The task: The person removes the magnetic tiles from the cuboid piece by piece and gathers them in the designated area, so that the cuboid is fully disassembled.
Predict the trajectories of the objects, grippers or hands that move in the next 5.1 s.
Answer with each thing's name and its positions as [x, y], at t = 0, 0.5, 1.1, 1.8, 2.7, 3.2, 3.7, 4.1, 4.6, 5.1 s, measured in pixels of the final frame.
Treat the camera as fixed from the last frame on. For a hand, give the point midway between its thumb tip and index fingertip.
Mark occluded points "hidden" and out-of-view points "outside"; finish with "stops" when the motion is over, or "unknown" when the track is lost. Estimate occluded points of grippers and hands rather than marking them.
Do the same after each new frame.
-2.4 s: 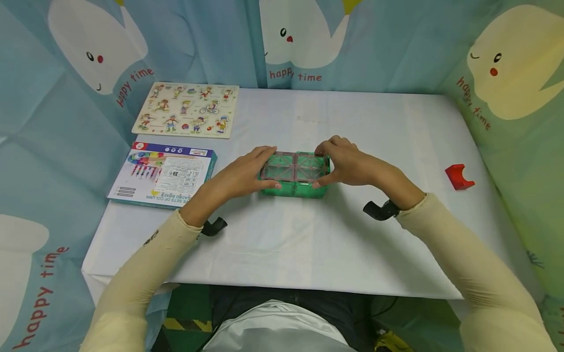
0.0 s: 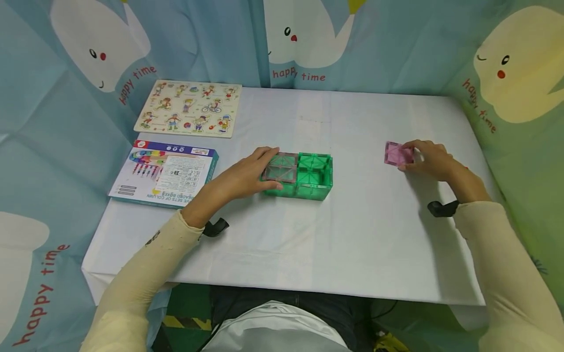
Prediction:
green square magnetic tile: [330, 176] [330, 176] [330, 176] [333, 173] [362, 151] [372, 149] stops
right hand: [412, 156] [417, 154] [361, 153] [342, 166] [380, 142] [390, 140] [388, 142] [383, 137] [343, 178] [331, 194]

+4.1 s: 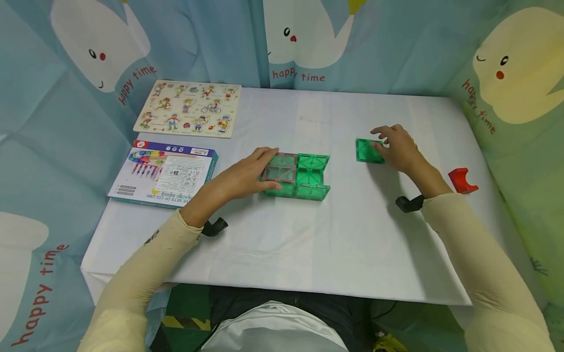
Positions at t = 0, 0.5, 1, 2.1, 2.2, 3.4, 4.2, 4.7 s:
green square magnetic tile: [312, 193] [312, 193] [309, 193] [347, 132] [346, 134] [335, 147] stops
right hand: [382, 137] [342, 178] [331, 194] [367, 124] [365, 125] [351, 138] [329, 162] [329, 170]

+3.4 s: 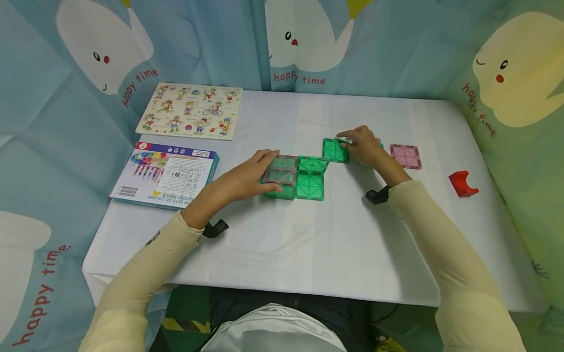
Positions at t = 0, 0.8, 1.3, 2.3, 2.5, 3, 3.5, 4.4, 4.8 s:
green square magnetic tile: [313, 164] [311, 164] [310, 170] [318, 167] [331, 161] [356, 174] [347, 180] [349, 186] [349, 186]
right hand: [351, 140] [330, 164] [329, 172] [339, 172] [350, 161] [373, 162] [361, 171] [351, 169] [322, 186]

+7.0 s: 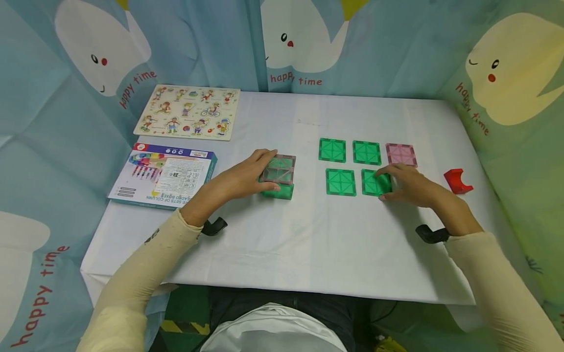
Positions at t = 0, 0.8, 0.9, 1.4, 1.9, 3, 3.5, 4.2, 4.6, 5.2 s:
pink square magnetic tile: [279, 169] [279, 169] [279, 169] [279, 170] [279, 168] [383, 155] [415, 186] stops
right hand: [388, 188] [328, 161] [314, 159] [297, 161] [296, 160] [408, 146] [433, 175] [426, 166] [342, 168] [292, 191]

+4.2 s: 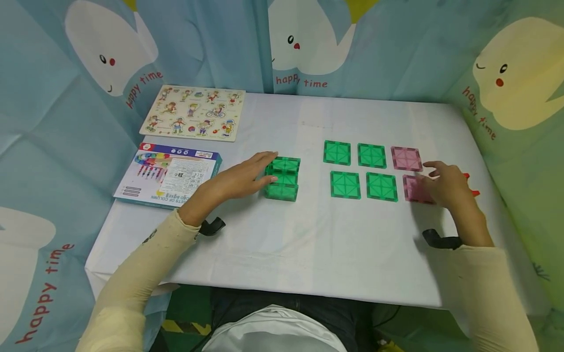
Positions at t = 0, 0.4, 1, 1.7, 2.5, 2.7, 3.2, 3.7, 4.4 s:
green square magnetic tile: [281, 194] [281, 194] [279, 193] [296, 201] [342, 216] [340, 218] stops
right hand: [432, 170] [347, 171] [297, 193] [314, 199] [356, 206] [355, 209] [331, 178] [303, 166] [314, 168]

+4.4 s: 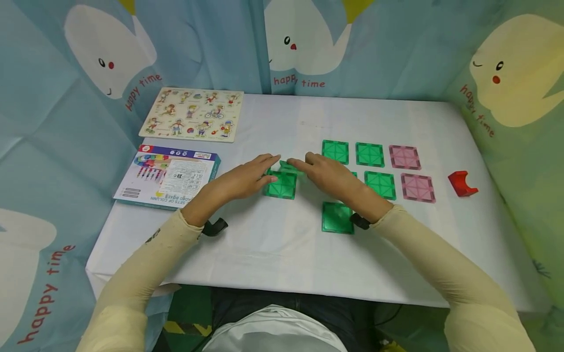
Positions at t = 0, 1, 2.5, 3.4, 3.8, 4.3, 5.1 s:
green square magnetic tile: [292, 167] [390, 193] [377, 219] stops
green square magnetic tile: [280, 186] [280, 186] [280, 186] [279, 184] [280, 187] [322, 185] [423, 226]
right hand: [311, 167] [413, 182] [323, 188] [297, 186] [296, 189] [337, 187] [438, 229]

